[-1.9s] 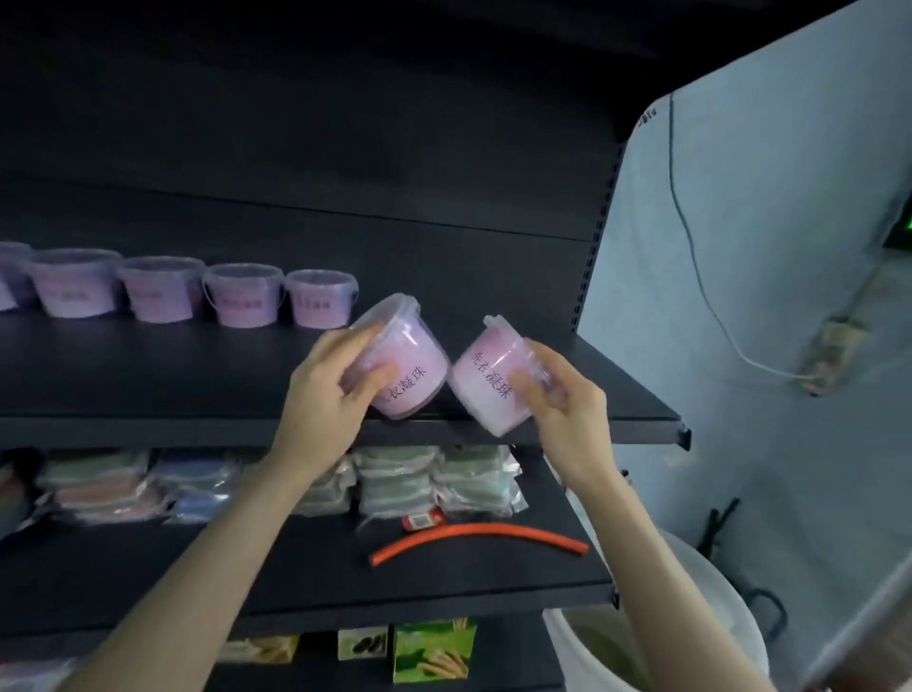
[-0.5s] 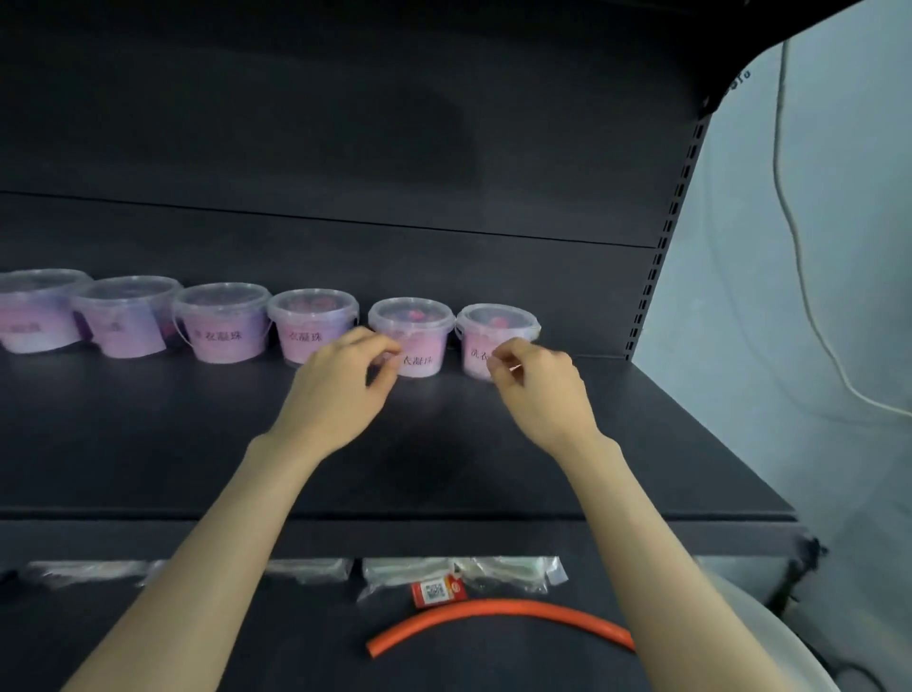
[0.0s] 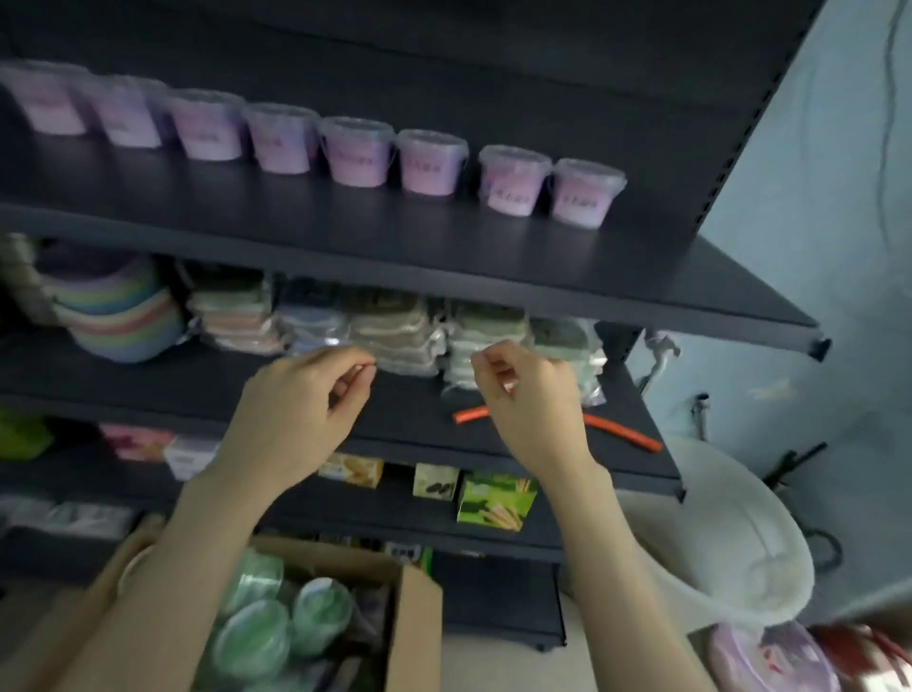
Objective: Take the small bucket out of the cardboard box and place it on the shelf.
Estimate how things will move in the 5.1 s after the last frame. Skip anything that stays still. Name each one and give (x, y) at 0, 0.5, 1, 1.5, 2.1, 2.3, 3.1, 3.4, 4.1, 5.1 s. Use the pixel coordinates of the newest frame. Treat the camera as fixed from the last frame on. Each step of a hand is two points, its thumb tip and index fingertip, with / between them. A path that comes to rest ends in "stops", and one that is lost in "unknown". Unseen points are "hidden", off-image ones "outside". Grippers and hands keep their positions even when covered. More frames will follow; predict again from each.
small bucket of pink-purple laundry pods: hidden outside outside outside (63, 657) (68, 680) outside (253, 687) outside (786, 432)
small bucket of pink-purple laundry pods: hidden hidden hidden (101, 603) (101, 603) (101, 603) (181, 667) (195, 677) (80, 653) (588, 389)
small bucket of green laundry pods: hidden outside outside outside (150, 665) (146, 625) (156, 625) (156, 625) (156, 625) hidden
left hand: (373, 368)/(373, 363) (75, 630)/(94, 612) (38, 691)/(54, 672) outside/(137, 673) (83, 660)/(57, 632) (87, 655)/(63, 647) outside/(208, 683) outside/(213, 660) (106, 666)/(137, 628) (619, 407)/(539, 359)
right hand: (479, 352)/(479, 368) (221, 590)/(228, 591) (146, 670)/(155, 668) outside/(198, 670) (165, 629)/(203, 654) (148, 634)/(173, 651) outside/(264, 681) (234, 673)/(287, 664) (204, 688)/(235, 681) (802, 417)/(791, 405)

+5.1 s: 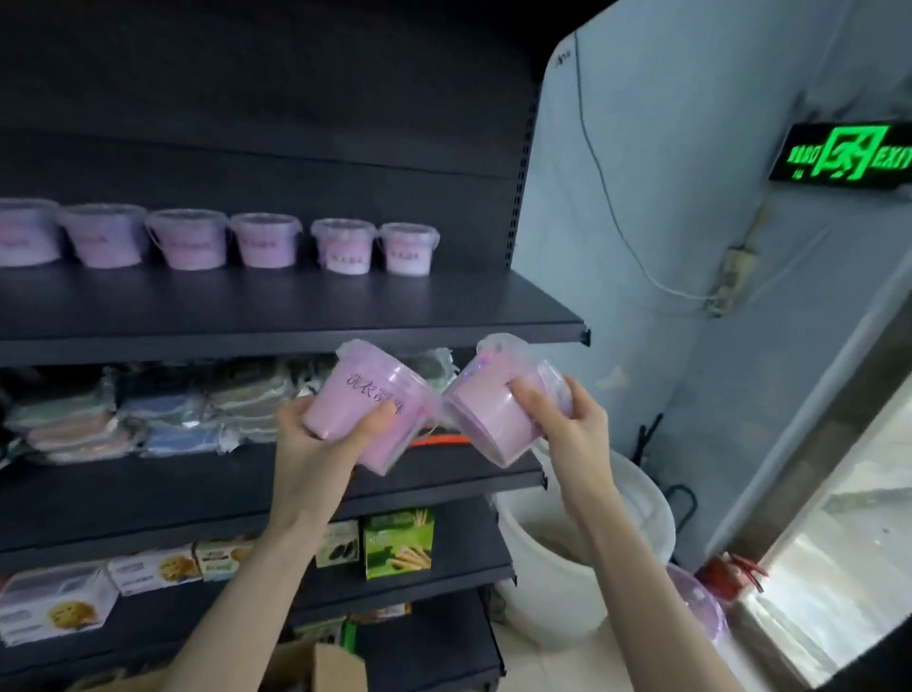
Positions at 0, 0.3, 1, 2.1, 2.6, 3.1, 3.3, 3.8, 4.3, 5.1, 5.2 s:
small bucket of pink-purple laundry pods: (504, 401) (525, 285) (523, 259) (520, 259) (518, 257) (510, 245) (476, 266) (271, 387) outside outside outside
small bucket of pink-purple laundry pods: (370, 405) (426, 277) (479, 252) (478, 246) (474, 248) (465, 249) stops
left hand: (392, 412)/(349, 394) (450, 286)/(391, 266) (484, 257)/(463, 229) (482, 250)/(471, 211) (478, 258)/(472, 231) (523, 246)/(499, 214) (504, 276)/(464, 236) (300, 406)/(236, 359) outside outside outside
right hand: (512, 389)/(517, 383) (528, 267)/(540, 261) (521, 242)/(527, 235) (518, 241)/(526, 233) (514, 242)/(525, 230) (513, 231)/(523, 219) (493, 243)/(498, 220) (300, 359)/(298, 345) outside outside outside

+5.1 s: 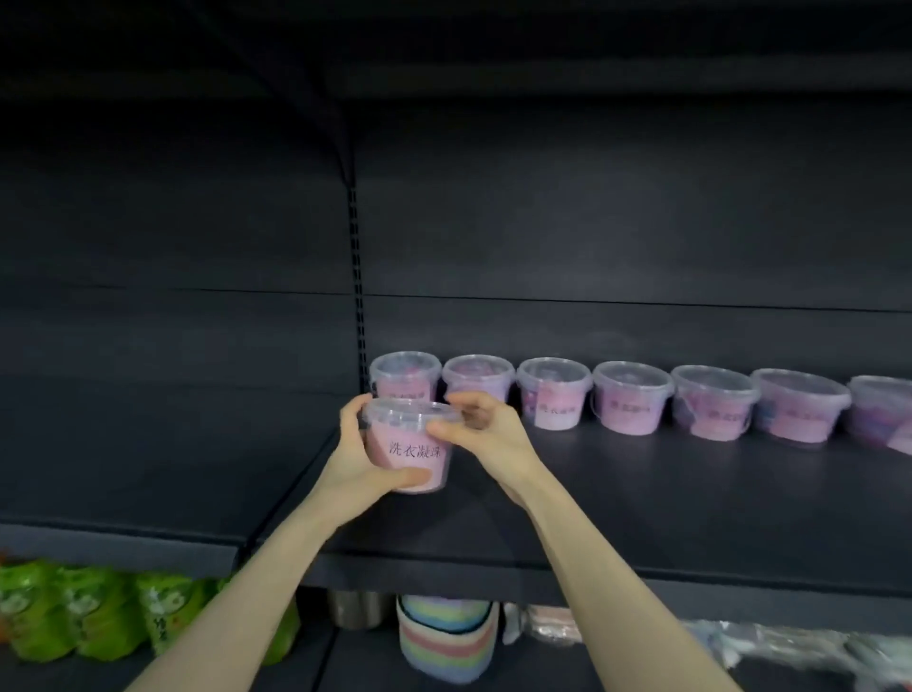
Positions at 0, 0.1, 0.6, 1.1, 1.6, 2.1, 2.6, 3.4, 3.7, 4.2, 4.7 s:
small bucket of pink-purple laundry pods: hidden hidden hidden outside outside outside outside outside outside outside (499, 542)
small bucket of pink-purple laundry pods: hidden hidden hidden outside outside outside outside outside outside outside (640, 524)
left hand: (425, 475)/(381, 394) (410, 466)/(374, 394) (390, 486)/(388, 460) outside outside outside outside outside outside outside (446, 507)/(458, 508)
right hand: (429, 429)/(443, 400) (413, 429)/(426, 398) (461, 448)/(466, 429) outside outside outside outside outside outside outside (651, 490)/(681, 480)

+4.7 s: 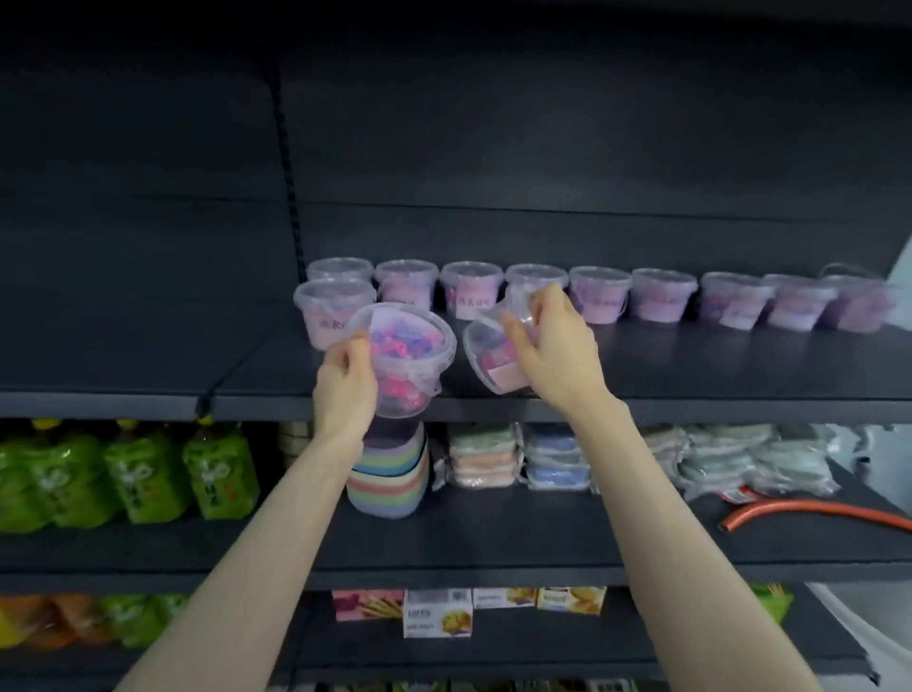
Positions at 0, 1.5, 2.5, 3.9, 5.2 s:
small bucket of pink-purple laundry pods: (400, 357) (425, 313) (411, 312) hidden hidden
small bucket of pink-purple laundry pods: (504, 347) (498, 321) (486, 316) hidden hidden
left hand: (359, 329)/(372, 341) (420, 322)/(420, 297) (400, 358)/(407, 313) outside outside
right hand: (505, 313)/(529, 311) (504, 333)/(516, 307) (489, 337)/(491, 296) outside outside

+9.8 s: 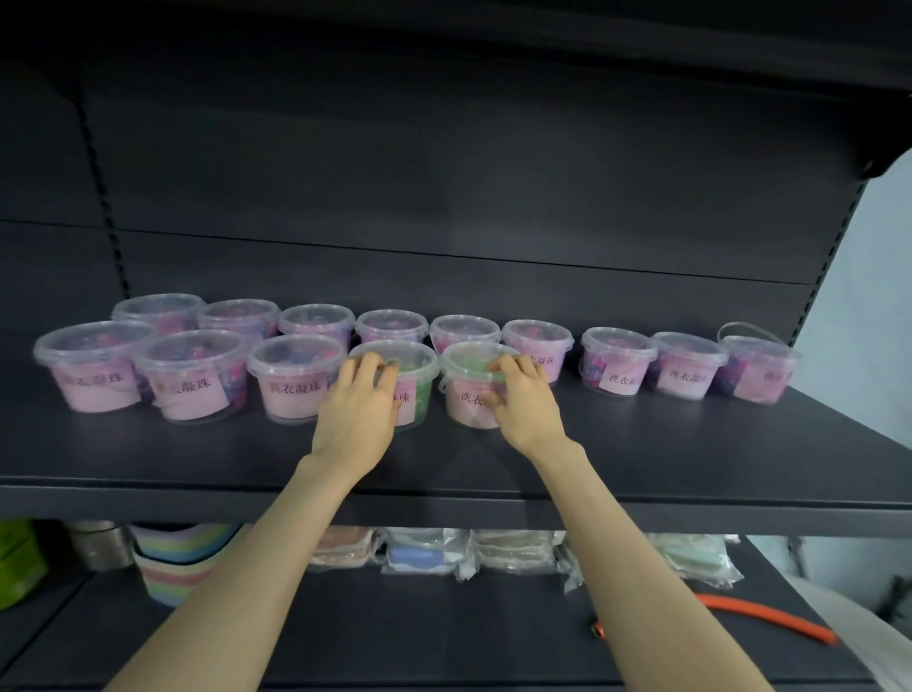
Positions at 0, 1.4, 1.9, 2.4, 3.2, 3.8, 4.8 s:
small bucket of green laundry pods: outside outside outside outside outside (650, 449) (597, 398)
small bucket of green laundry pods: outside outside outside outside outside (762, 458) (675, 398)
left hand: (386, 412)/(383, 371) outside outside outside outside (642, 449)/(622, 414) (605, 428)/(594, 385)
right hand: (495, 393)/(491, 366) outside outside outside outside (770, 453)/(786, 404) (669, 402)/(670, 371)

